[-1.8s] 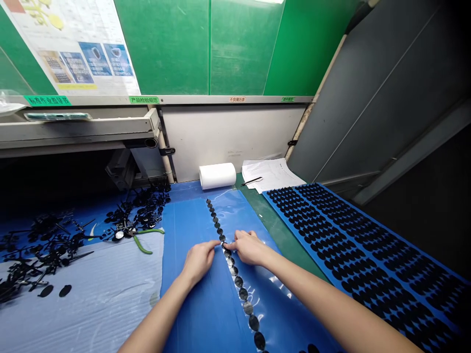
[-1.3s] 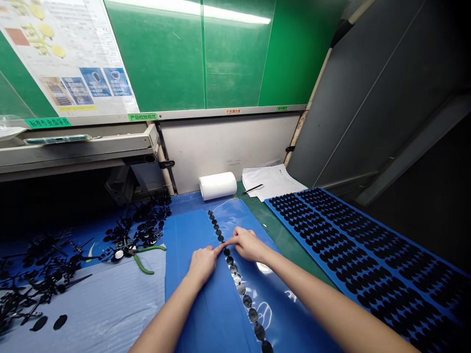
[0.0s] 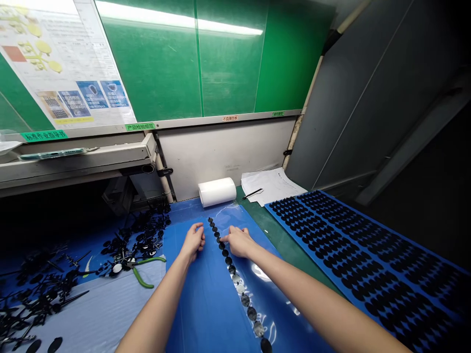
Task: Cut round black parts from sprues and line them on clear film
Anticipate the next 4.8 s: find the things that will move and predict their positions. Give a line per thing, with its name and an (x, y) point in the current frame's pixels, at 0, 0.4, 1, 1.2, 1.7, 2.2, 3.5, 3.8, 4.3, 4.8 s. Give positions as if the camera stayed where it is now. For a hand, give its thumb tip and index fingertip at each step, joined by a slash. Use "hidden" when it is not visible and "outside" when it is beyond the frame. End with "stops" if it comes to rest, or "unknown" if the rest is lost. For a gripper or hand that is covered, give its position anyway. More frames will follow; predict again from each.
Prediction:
round black disc: hidden (234, 321) outside outside outside hidden outside stops
left hand: (210, 229)/(209, 227) (229, 313)/(231, 292) outside/(252, 345) outside outside outside outside outside outside outside
right hand: (233, 244)/(222, 240) (244, 309)/(239, 310) outside outside outside outside outside outside outside (283, 352)/outside

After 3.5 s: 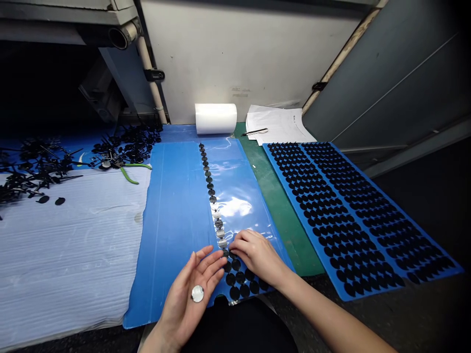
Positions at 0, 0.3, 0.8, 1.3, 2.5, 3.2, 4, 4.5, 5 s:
round black disc: (197, 293) (201, 290) (228, 248) (230, 242) hidden hidden hidden (230, 241) (230, 241)
round black disc: (43, 200) (43, 200) (43, 200) (43, 200) (43, 200) (39, 197) (115, 189) (237, 211) (229, 231)
left hand: (199, 254)/(212, 246) (189, 248)/(208, 236) (213, 262)/(223, 256) (241, 313)/(257, 287) outside outside outside unknown
right hand: (234, 248)/(230, 249) (225, 267)/(217, 268) (231, 250)/(225, 251) (232, 234)/(230, 237) (106, 217)/(111, 221) (27, 202)/(35, 195) (103, 190)/(112, 192) (235, 207)/(230, 207) (227, 228)/(225, 229)

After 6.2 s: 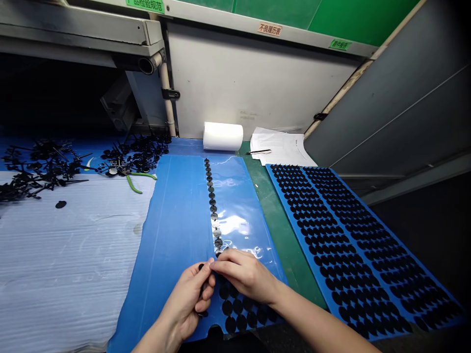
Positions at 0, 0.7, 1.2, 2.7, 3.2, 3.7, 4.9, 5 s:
handful of black discs: (202, 289) (185, 272) (189, 261) (216, 285) (206, 273) (206, 273) (209, 279) (209, 279)
round black disc: (212, 265) (227, 242) stops
round black disc: hidden hidden hidden (225, 263) (225, 230) stops
round black disc: hidden hidden hidden hidden (210, 256) (211, 253) (222, 222) (222, 221)
left hand: (214, 257)/(213, 275) (190, 245)/(195, 251) (190, 237)/(193, 244) (227, 256)/(232, 272) (215, 253)/(221, 256) (215, 251)/(222, 262) (217, 267)/(217, 261) (217, 263)/(218, 260)
right hand: (222, 266)/(209, 264) (228, 237)/(227, 239) (226, 241)/(223, 237) (229, 257)/(225, 258) (225, 228)/(223, 228) (225, 229)/(223, 227) (223, 217)/(221, 219) (223, 218)/(221, 219)

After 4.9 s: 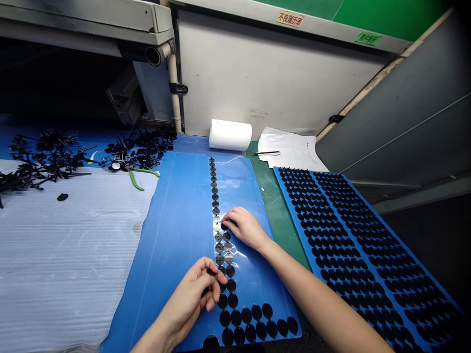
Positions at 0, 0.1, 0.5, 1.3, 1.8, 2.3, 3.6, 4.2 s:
left hand: (216, 276)/(217, 270) (217, 273)/(218, 269) (214, 249)/(220, 237) (211, 255)/(220, 236) stops
right hand: (225, 222)/(224, 223) (225, 222)/(223, 223) (230, 225)/(226, 224) (228, 233)/(228, 233) (232, 230)/(232, 231) (230, 231)/(230, 233) (225, 222)/(225, 222) (227, 222)/(227, 221)

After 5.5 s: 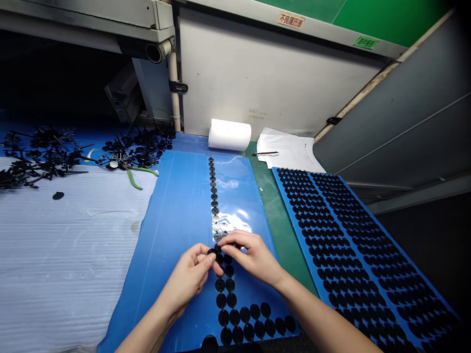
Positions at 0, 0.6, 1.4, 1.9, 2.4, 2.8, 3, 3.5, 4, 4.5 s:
handful of black discs: (204, 265) (196, 274) (203, 263) hidden hidden hidden hidden hidden hidden hidden
round black disc: (218, 248) (223, 220) stops
round black disc: hidden hidden (206, 261) (208, 253) (223, 211) stops
round black disc: hidden hidden hidden hidden hidden (202, 259) (203, 255) (208, 245) (222, 201) (222, 202)
left hand: (217, 251)/(215, 260) (205, 257)/(206, 246) (206, 254)/(207, 253) (208, 251)/(208, 241) (215, 254)/(212, 258) (214, 256)/(214, 257) (210, 252)/(213, 247) (208, 246)/(203, 233) (210, 252)/(206, 251) (207, 249)/(206, 249)
right hand: (224, 247)/(219, 246) (225, 217)/(223, 219) (223, 214)/(222, 215) (211, 251)/(211, 250) (224, 205)/(224, 207) (222, 206)/(223, 207) (222, 206)/(223, 206) (212, 236)/(208, 237) (222, 199)/(220, 200) (222, 199)/(220, 199)

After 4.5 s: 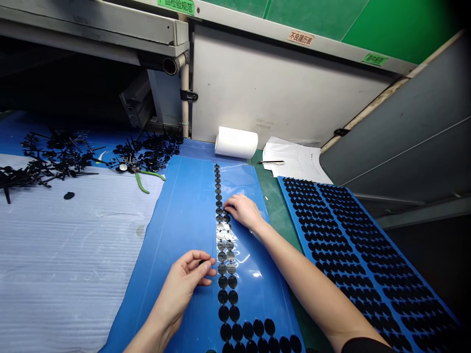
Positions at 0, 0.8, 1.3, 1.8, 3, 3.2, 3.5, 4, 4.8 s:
round black disc: (204, 262) (207, 257) (223, 210) (226, 203) hidden hidden hidden hidden hidden
round black disc: hidden outside outside outside outside outside outside outside (0, 244)
left hand: (211, 258)/(210, 258) (208, 257)/(203, 252) (216, 267)/(208, 266) (203, 272)/(198, 273) outside outside outside outside outside
right hand: (226, 206)/(224, 206) (207, 253)/(203, 255) (225, 211)/(222, 212) (226, 200)/(225, 201) unknown

